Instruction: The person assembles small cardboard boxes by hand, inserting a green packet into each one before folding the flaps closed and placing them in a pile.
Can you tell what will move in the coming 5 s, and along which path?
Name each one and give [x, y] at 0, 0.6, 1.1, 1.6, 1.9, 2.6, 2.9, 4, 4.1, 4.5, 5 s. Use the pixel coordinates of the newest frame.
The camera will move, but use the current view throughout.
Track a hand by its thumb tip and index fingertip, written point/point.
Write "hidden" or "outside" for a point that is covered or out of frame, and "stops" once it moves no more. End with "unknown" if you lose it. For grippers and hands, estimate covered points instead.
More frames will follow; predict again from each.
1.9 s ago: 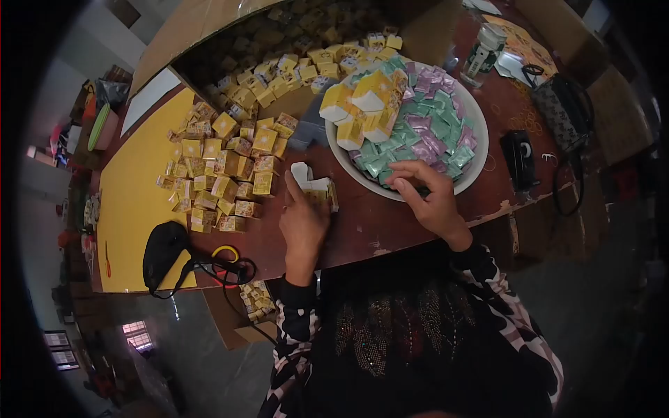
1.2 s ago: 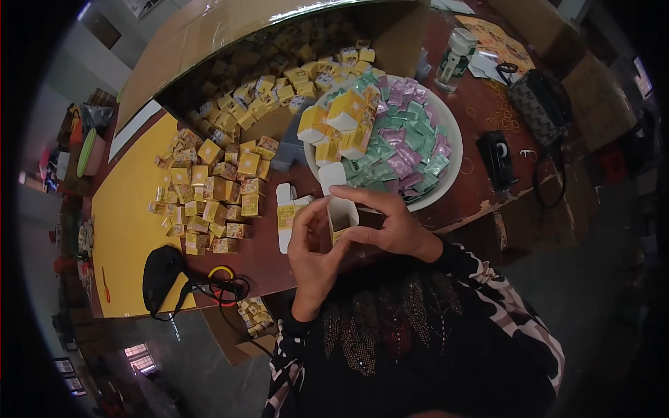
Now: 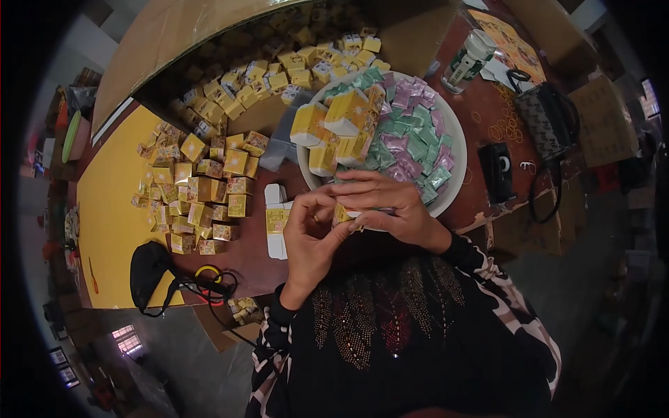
small yellow cardboard box: [349, 214] [354, 214] [351, 216] [347, 203] [340, 201] [339, 194] [354, 187] [366, 207] [366, 210] [363, 200] [358, 198]
green packet: hidden hidden hidden hidden hidden [411, 151] [384, 164] hidden hidden hidden hidden
left hand: [353, 225]/[331, 203] [363, 227]/[342, 198] [357, 222]/[335, 197] [335, 222]/[313, 174] [329, 235]/[333, 184] [349, 218]/[330, 176] [360, 210]/[344, 175] [367, 227]/[366, 199] [367, 226]/[359, 193] [362, 215]/[334, 167] [365, 217]/[342, 171]
right hand: [358, 224]/[343, 205] [362, 203]/[352, 194] [364, 215]/[353, 202] [439, 138]/[440, 124] [409, 155]/[410, 136] [412, 159]/[410, 145] [402, 159]/[401, 152] [369, 216]/[357, 185] [368, 210]/[356, 186] [364, 215]/[357, 196] [365, 197]/[366, 190]

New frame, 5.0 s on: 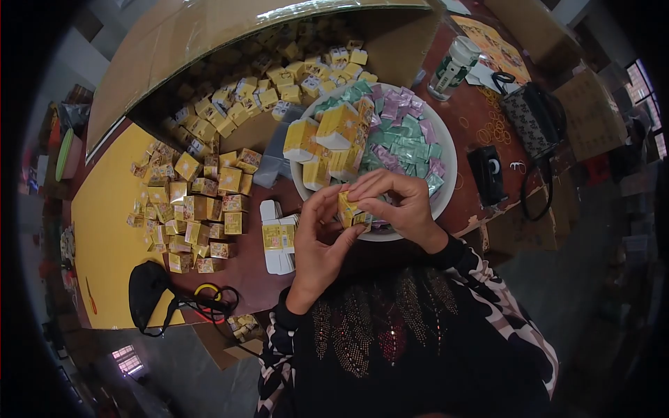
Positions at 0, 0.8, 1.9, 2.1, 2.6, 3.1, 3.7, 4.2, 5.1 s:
small yellow cardboard box: [353, 210] [294, 193] hidden hidden hidden hidden hidden hidden hidden
small yellow cardboard box: [276, 236] [276, 236] [281, 228] [282, 230] [291, 235] [346, 235] [348, 232] stops
left hand: [361, 229]/[336, 185] [304, 209]/[295, 195] [301, 242]/[250, 220] [302, 242]/[253, 218] [304, 248]/[260, 210] [358, 261]/[349, 226] [351, 250]/[346, 228] [347, 241]/[320, 202] [356, 244]/[334, 204]
right hand: [360, 209]/[361, 202] [353, 220]/[344, 202] [365, 192]/[360, 163] [364, 193]/[360, 166] [344, 230]/[333, 197] [354, 236]/[333, 194] [352, 241]/[336, 216] [351, 239]/[340, 221] [355, 224]/[358, 219]

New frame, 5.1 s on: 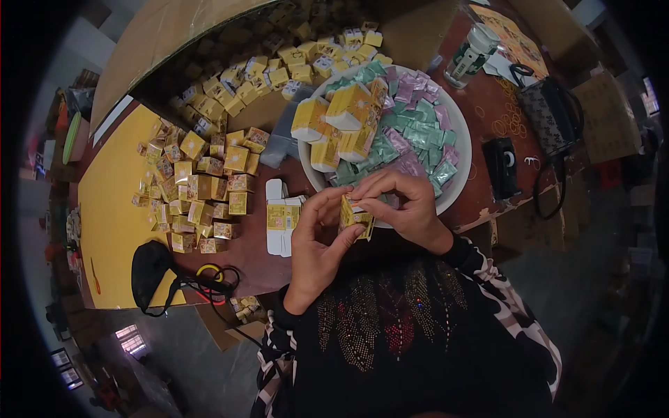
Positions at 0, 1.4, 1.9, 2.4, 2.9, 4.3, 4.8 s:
small yellow cardboard box: [356, 215] [329, 203] [359, 194] [362, 196] [371, 212] [357, 211] [239, 160]
purple packet: hidden [394, 132] [374, 172] hidden hidden hidden hidden
left hand: [362, 229]/[341, 186] [325, 228]/[316, 182] [370, 222]/[351, 184] [368, 222]/[347, 176] [370, 230]/[365, 200] [363, 221]/[340, 186] [253, 177]/[242, 169]
right hand: [362, 208]/[366, 203] [396, 144]/[395, 132] [387, 167]/[390, 157] [377, 190]/[370, 177] [372, 222]/[354, 181] [363, 207]/[351, 192] [386, 168]/[372, 132]

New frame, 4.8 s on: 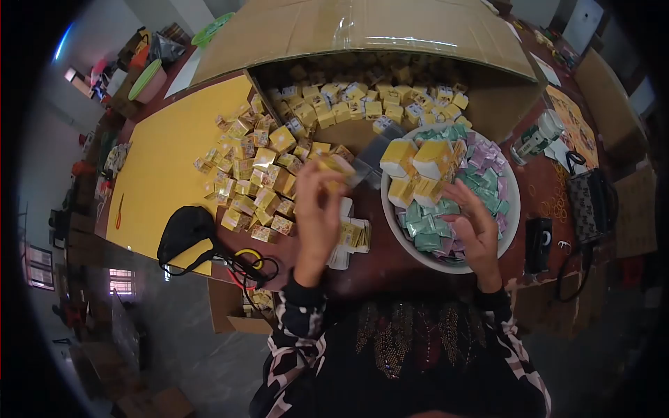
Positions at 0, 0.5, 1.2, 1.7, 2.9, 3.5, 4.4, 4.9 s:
small yellow cardboard box: [345, 234] [345, 234] [345, 223] [424, 241] [417, 250] [424, 245] [422, 242] [419, 238]
left hand: [343, 188]/[338, 178] [333, 210]/[305, 182] [354, 241]/[330, 199] [420, 264]/[416, 220] [427, 260]/[419, 203] [429, 257]/[417, 201] [430, 252]/[416, 200] [426, 247]/[411, 199]
right hand: [458, 217]/[454, 185] [458, 220]/[452, 204] [440, 229]/[433, 214] [422, 259]/[430, 210] [424, 260]/[417, 239] [435, 239]/[424, 229] [434, 235]/[427, 223] [417, 262]/[424, 223]

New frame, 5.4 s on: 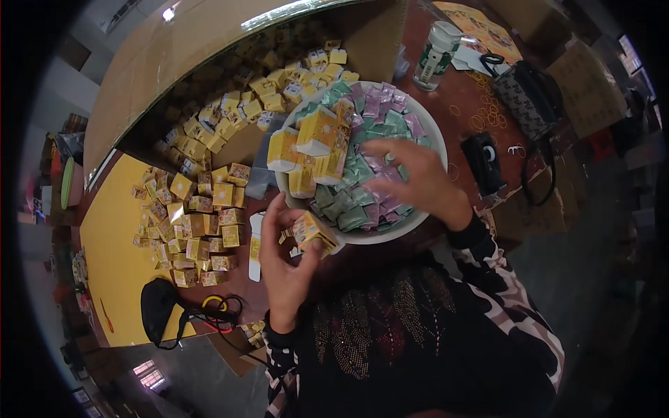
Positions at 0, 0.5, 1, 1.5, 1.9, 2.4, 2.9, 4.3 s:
small yellow cardboard box: [315, 234] [304, 222] [326, 216] [339, 225] [332, 226] [334, 229] [334, 231] hidden
green packet: hidden [388, 144] [320, 199] hidden hidden hidden hidden hidden
left hand: [320, 242]/[286, 195] [312, 248]/[304, 207] [342, 236]/[314, 204] [348, 250]/[335, 216] [341, 246]/[308, 207] [342, 243]/[306, 201] [339, 242]/[310, 211] [263, 252]/[248, 234]
right hand: [372, 186]/[370, 153] [394, 158]/[389, 143] [333, 202]/[328, 190] [340, 242]/[318, 206] [335, 244]/[315, 214] [339, 234]/[321, 218] [335, 226]/[320, 217] [337, 214]/[323, 194]

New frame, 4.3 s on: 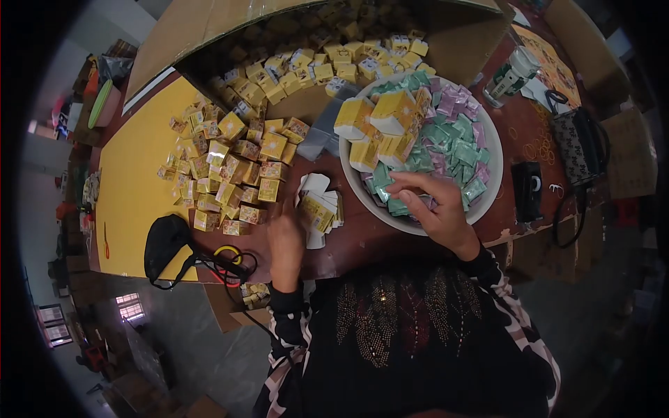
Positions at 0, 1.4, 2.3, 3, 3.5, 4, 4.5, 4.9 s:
small yellow cardboard box: [316, 212] [404, 212] [399, 208] [411, 217] [409, 216] [406, 218] [402, 213] [400, 216]
left hand: [300, 215]/[289, 192] [397, 233]/[382, 179] [398, 234]/[381, 186] [397, 239]/[395, 206] [391, 227]/[378, 208] [399, 229]/[386, 208] [396, 226]/[382, 200] [392, 224]/[391, 205]
right hand: [402, 195]/[393, 172] [403, 232]/[407, 192] [411, 213]/[405, 182] [406, 231]/[396, 187] [396, 227]/[385, 202] [401, 222]/[390, 201] [402, 210]/[399, 197] [405, 217]/[400, 204]

